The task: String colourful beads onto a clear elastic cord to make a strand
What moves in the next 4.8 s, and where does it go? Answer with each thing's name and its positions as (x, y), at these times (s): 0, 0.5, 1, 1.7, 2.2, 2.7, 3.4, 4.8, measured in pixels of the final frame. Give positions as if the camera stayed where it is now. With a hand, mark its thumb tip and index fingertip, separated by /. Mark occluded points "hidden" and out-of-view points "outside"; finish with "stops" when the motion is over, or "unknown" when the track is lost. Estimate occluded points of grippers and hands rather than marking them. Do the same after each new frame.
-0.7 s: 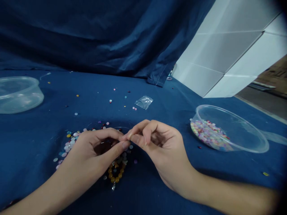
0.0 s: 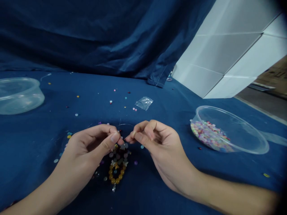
colourful bead strand on clear elastic cord: (118, 166) (119, 167) (120, 168) (118, 166) (118, 167) (118, 168) (115, 168) (112, 167)
left hand: (120, 132)/(119, 139) (128, 139)/(128, 144) (129, 144)/(135, 143) (123, 137)/(122, 136) (119, 139)/(124, 140) (123, 142)/(128, 143) (124, 140)/(128, 143) (121, 136)/(125, 139)
right hand: (134, 133)/(151, 143) (135, 136)/(151, 150) (134, 139)/(152, 156) (126, 137)/(124, 136) (120, 148)/(121, 138) (122, 149)/(125, 137) (125, 145)/(134, 139) (123, 147)/(130, 127)

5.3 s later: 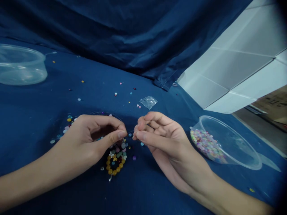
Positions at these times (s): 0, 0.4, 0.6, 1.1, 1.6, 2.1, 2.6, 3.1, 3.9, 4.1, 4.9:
left hand: (129, 131)/(131, 137) (128, 130)/(129, 135) (128, 130)/(130, 135) (130, 132)/(130, 139) (130, 135)/(131, 139) (132, 134)/(132, 141) (130, 134)/(131, 143) (129, 133)/(130, 144) (130, 133)/(130, 144) (130, 132)/(132, 143) (130, 133)/(134, 141)
right hand: (137, 136)/(147, 118) (147, 139)/(150, 116) (149, 138)/(154, 114) (143, 137)/(150, 116) (142, 133)/(152, 116) (141, 133)/(153, 117) (142, 130)/(153, 116) (140, 132)/(154, 120) (135, 135)/(153, 132) (135, 136)/(154, 133) (136, 134)/(154, 136)

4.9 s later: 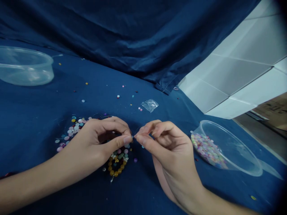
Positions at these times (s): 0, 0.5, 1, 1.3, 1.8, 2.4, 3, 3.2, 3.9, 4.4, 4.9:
left hand: (133, 136)/(136, 143) (132, 136)/(133, 145) (131, 135)/(133, 143) (132, 134)/(132, 144) (133, 135)/(134, 145) (134, 138)/(141, 141) (135, 140)/(140, 152) (138, 143)/(136, 161) (139, 141)/(146, 151) (133, 136)/(138, 145) (130, 132)/(132, 141)
right hand: (139, 137)/(156, 138) (136, 140)/(152, 140) (134, 142)/(147, 144) (130, 145)/(142, 142) (128, 148)/(140, 133) (125, 147)/(128, 131) (122, 152)/(123, 129) (123, 154)/(123, 129) (130, 142)/(128, 126) (131, 138)/(134, 131) (137, 131)/(149, 133)

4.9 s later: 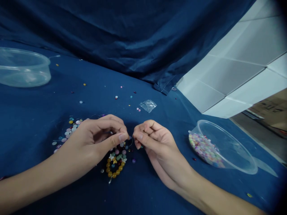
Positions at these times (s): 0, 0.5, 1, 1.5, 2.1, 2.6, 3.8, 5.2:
colourful bead strand on clear elastic cord: (117, 161) (116, 160) (117, 159) (117, 159) (117, 157) (117, 155) (117, 153) (118, 150)
left hand: (128, 133)/(130, 142) (127, 130)/(128, 138) (127, 129)/(126, 136) (127, 127)/(126, 134) (124, 124)/(124, 131) (125, 125)/(122, 134) (119, 126)/(121, 133) (121, 122)/(118, 125)
right hand: (134, 132)/(146, 133) (147, 124)/(159, 127) (146, 124)/(159, 129) (145, 124)/(159, 131) (148, 129)/(153, 140) (151, 139)/(142, 147) (150, 143)/(139, 149) (148, 136)/(139, 142)

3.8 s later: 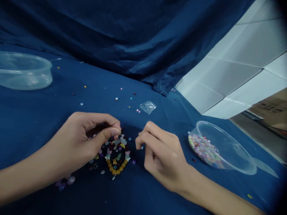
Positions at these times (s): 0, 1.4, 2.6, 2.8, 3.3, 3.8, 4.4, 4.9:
colourful bead strand on clear elastic cord: (117, 154) (118, 151) (126, 143) (126, 142) (126, 143) stops
left hand: (119, 127)/(121, 135) (120, 123)/(118, 127) (127, 125)/(123, 139) (127, 124)/(121, 137) (126, 126)/(120, 135) (126, 124)/(124, 127) (125, 129)/(125, 141) (121, 121)/(120, 138)
right hand: (149, 144)/(139, 150) (147, 137)/(139, 143) (141, 124)/(135, 128) (140, 123)/(135, 127) (137, 125)/(132, 128) (136, 125)/(131, 130) (134, 127)/(130, 132) (136, 124)/(126, 139)

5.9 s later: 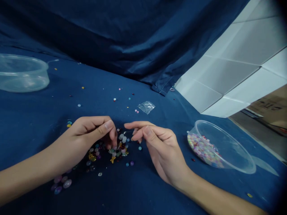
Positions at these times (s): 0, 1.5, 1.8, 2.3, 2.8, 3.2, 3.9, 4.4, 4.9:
colourful bead strand on clear elastic cord: (119, 148) (120, 156) (120, 155) (120, 155) (119, 156) (118, 158) (118, 157) (118, 159) (119, 160)
left hand: (117, 120)/(115, 142) (122, 118)/(123, 138) (124, 130)/(127, 128) (124, 131)/(121, 127) (125, 137)/(124, 129) (126, 144)/(126, 138) (126, 141)/(128, 136) (127, 139)/(128, 134) (126, 144)/(127, 140)
right hand: (142, 126)/(133, 140) (137, 131)/(132, 152) (137, 128)/(131, 145) (137, 130)/(129, 147) (134, 132)/(126, 150) (134, 134)/(126, 153) (135, 133)/(126, 149) (131, 136)/(123, 154) (131, 136)/(124, 155)

